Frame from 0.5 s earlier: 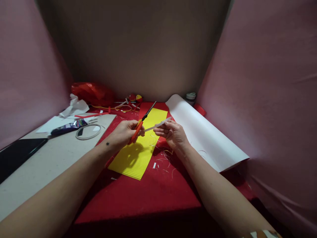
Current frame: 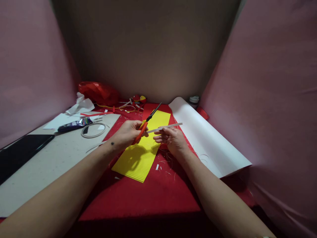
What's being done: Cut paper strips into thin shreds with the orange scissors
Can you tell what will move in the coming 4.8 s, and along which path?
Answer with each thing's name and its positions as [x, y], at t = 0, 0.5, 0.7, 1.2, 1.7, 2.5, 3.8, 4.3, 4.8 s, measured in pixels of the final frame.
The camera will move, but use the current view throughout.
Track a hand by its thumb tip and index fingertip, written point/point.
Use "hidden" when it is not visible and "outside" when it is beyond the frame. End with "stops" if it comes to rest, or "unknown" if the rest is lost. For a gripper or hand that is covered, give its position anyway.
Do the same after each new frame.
orange-handled scissors: [147, 121] [136, 115] [138, 115] [143, 119] [136, 113] [144, 119] [143, 119] [144, 119] [139, 117]
thin white paper strip: [156, 130] [156, 125] [158, 125] [161, 129] [162, 130] [162, 128] [163, 128] [163, 128] [166, 128]
left hand: [148, 134]/[148, 131] [142, 130]/[140, 126] [143, 130]/[141, 126] [145, 133]/[145, 129] [142, 126]/[139, 126] [144, 134]/[146, 130] [144, 133]/[144, 131] [145, 133]/[145, 132] [134, 130]/[134, 129]
right hand: [164, 127]/[161, 128] [174, 123]/[172, 123] [171, 124]/[168, 124] [162, 130]/[161, 132] [162, 130]/[161, 132] [162, 131]/[161, 131] [165, 128]/[162, 131] [164, 129]/[162, 130] [162, 129]/[162, 131]

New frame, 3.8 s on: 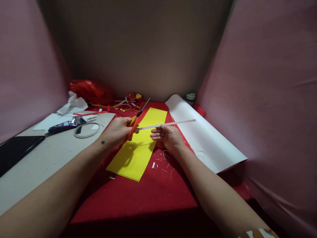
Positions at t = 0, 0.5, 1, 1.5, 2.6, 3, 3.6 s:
orange-handled scissors: [137, 117] [138, 117] [133, 115] hidden [141, 133] stops
thin white paper strip: [158, 126] [158, 126] [161, 126] [165, 124] stops
left hand: [139, 131]/[139, 129] [139, 131]/[140, 130] [129, 128]/[128, 128] unknown

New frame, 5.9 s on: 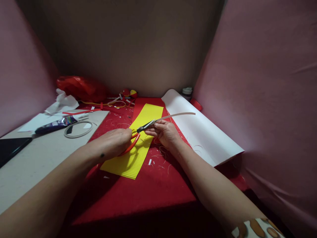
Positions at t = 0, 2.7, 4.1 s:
orange-handled scissors: [138, 131] [126, 112] [128, 111]
thin white paper strip: [160, 119] [153, 123] [155, 121]
left hand: [133, 138]/[127, 143] [129, 123]/[127, 127] [127, 126]/[126, 128]

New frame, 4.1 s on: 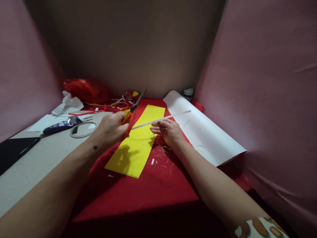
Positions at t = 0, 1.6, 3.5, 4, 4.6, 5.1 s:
orange-handled scissors: [131, 111] [140, 130] hidden hidden [121, 108] [131, 113]
thin white paper strip: [158, 121] [162, 119] [160, 118] [158, 117] [161, 113] [163, 118]
left hand: [130, 126]/[130, 128] [138, 136]/[132, 141] unknown
right hand: [159, 121]/[160, 122] [157, 123]/[158, 122] [170, 116]/[169, 115] [171, 115]/[170, 114] [172, 113]/[170, 112] [157, 121]/[159, 122]

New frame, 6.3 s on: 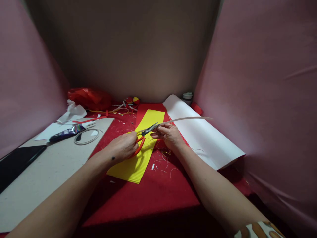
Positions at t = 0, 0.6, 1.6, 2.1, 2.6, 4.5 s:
orange-handled scissors: [142, 134] [141, 134] [141, 135] [142, 136] hidden [119, 145]
thin white paper strip: [173, 120] [167, 121] [166, 122] [165, 123] [152, 130] [180, 134]
yellow corrugated paper sheet: [141, 145] [141, 145] [141, 145] [141, 145] [141, 145] [127, 146]
right hand: [157, 128]/[156, 127] [156, 129]/[157, 128] [157, 129]/[157, 129] [156, 130]/[156, 129] [157, 130]/[157, 129] [143, 156]/[142, 156]

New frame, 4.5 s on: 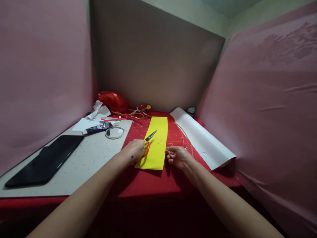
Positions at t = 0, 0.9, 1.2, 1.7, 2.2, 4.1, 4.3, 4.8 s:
orange-handled scissors: [147, 141] [140, 208] [143, 215] outside hidden hidden [155, 235] [153, 236]
yellow corrugated paper sheet: [155, 141] [160, 155] [162, 165] [167, 163] [168, 161] [165, 167] stops
left hand: [145, 152]/[143, 156] [147, 230]/[143, 232] [150, 233]/outside outside unknown
right hand: [165, 151]/[166, 150] [168, 182]/[168, 184] [168, 200]/[168, 199] [174, 198]/[175, 205] [173, 198]/[174, 204] [166, 201]/[168, 209] [167, 204]/[168, 211] [167, 201]/[169, 209]

